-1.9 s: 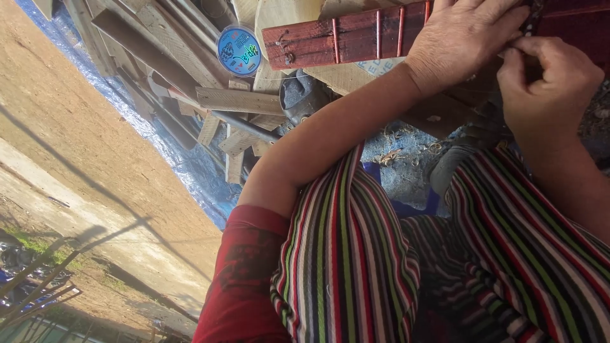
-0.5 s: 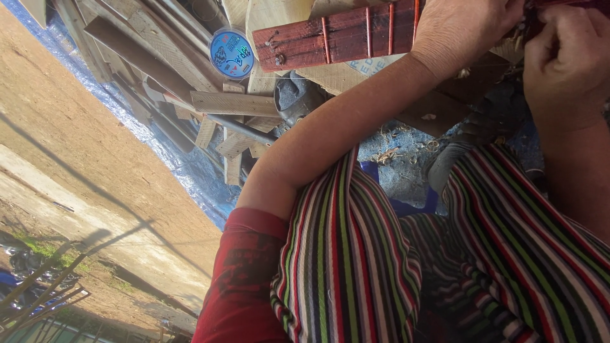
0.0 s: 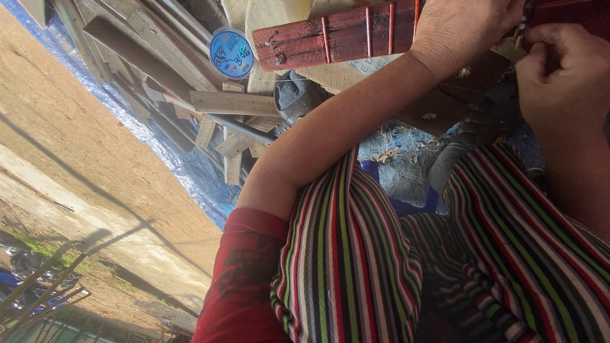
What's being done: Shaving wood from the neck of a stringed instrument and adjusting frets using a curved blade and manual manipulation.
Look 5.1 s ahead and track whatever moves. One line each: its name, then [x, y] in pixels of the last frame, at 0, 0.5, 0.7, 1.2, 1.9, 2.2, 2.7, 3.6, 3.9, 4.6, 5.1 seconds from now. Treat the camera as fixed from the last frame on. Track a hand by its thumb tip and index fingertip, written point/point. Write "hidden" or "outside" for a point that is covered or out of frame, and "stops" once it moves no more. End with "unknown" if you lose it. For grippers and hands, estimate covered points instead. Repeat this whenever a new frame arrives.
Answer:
thin clear nylon string: [523, 34] [503, 44] [500, 46] [496, 43] [519, 34] [517, 32] [517, 20] [488, 31] [488, 35] [504, 45] [503, 43]
right hand: [543, 44]/[531, 35] [515, 46]/[515, 43] [513, 43]/[506, 40] [476, 58]/[475, 76] [534, 30]/[527, 20] [535, 24]/[529, 28] [542, 20]/[539, 30] [525, 26]/[516, 17] [514, 22]/[510, 27] [516, 31]/[510, 37] [524, 34]/[517, 37]

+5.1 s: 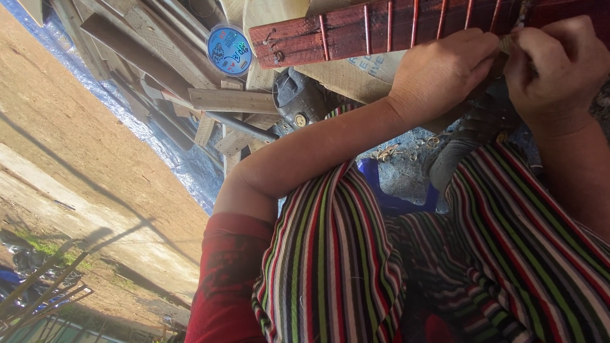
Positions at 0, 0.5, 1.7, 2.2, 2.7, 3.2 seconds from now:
thin clear nylon string: [503, 40] [521, 31] [517, 20] [519, 19] [511, 18] [476, 36]
left hand: [492, 54]/[489, 52] [511, 35]/[496, 37] [496, 19]/[486, 13] [500, 10]/[485, 11] [475, 17]/[464, 24] [462, 35]/[444, 44]
right hand: [525, 31]/[518, 34] [522, 24]/[529, 32] [530, 17]/[528, 25] [532, 17]/[530, 19] [530, 19]/[529, 20] [492, 57]/[497, 22]

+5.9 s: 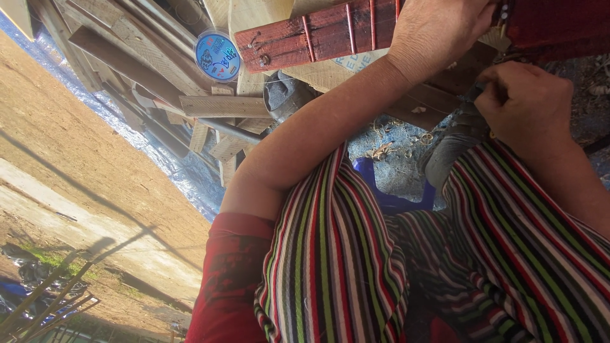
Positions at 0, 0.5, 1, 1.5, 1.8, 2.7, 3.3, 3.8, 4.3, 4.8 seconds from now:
thin clear nylon string: [479, 80] [484, 91] [485, 108] [485, 78] [486, 108] [502, 35] [498, 18] [501, 15] [501, 21] [496, 22]
right hand: [499, 88]/[484, 80] [498, 93]/[513, 54] [523, 85]/[511, 77] [508, 74]/[500, 73] [519, 86]/[507, 84] [513, 30]/[503, 20] [514, 17]/[511, 22] [513, 17]/[507, 29] [507, 18]/[502, 22] [510, 22]/[518, 19]

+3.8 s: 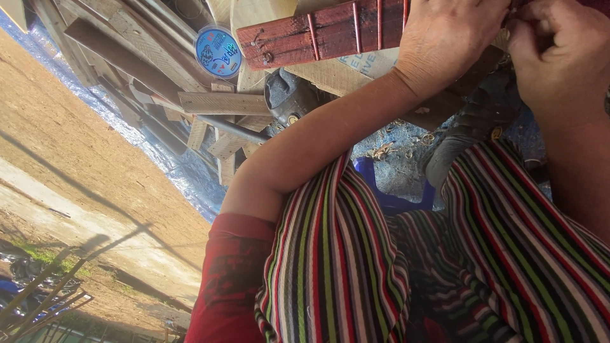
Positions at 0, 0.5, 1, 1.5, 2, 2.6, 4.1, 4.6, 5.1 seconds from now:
thin clear nylon string: [509, 14] [509, 20] [504, 22] [464, 41] [423, 59] [434, 91] [519, 22] [514, 38] [506, 61]
right hand: [521, 16]/[515, 29] [516, 17]/[511, 22] [517, 22]/[526, 19] [530, 21]/[534, 14] [526, 32]/[528, 8] [436, 85]/[435, 73] [554, 25]/[531, 20] [544, 46]/[523, 34] [532, 72]/[515, 59]

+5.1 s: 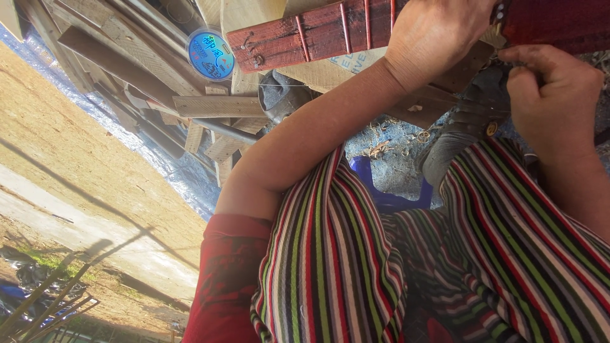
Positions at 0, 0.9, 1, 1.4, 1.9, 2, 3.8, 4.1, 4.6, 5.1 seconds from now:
thin clear nylon string: [497, 56] [521, 54] [517, 51] [497, 40] [470, 22] [466, 27] [242, 73] [255, 86] [254, 78] [238, 82]
right hand: [523, 67]/[505, 55] [537, 59]/[527, 49] [531, 58]/[522, 46] [510, 54]/[501, 37] [481, 62]/[478, 44] [498, 34]/[495, 13] [473, 268]/[474, 213] [281, 108]/[281, 98] [255, 76]/[258, 77] [250, 78]/[254, 83]

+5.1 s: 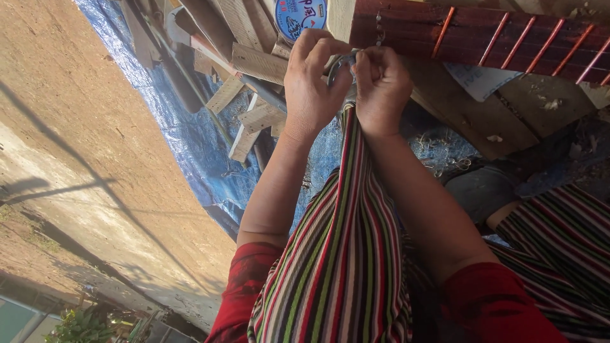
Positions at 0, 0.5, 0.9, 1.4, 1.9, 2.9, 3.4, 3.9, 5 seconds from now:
thin clear nylon string: [355, 54] [375, 60] [373, 59] [375, 59] [374, 58] [376, 92] [379, 99] [398, 95] [400, 99]
left hand: [340, 65]/[348, 51] [369, 42]/[372, 39] [365, 42]/[373, 38] [365, 48]/[367, 46] [362, 37]/[364, 36] [369, 38]/[367, 36] [368, 41]/[367, 40] [381, 50]/[374, 39] [387, 41]/[379, 43]
right hand: [362, 54]/[361, 60] [375, 71]/[375, 75] [379, 70]/[376, 71] [366, 74]/[367, 74] [382, 59]/[381, 63] [402, 42]/[398, 45] [419, 70]/[403, 67] [432, 46]/[429, 45] [434, 53]/[418, 51]

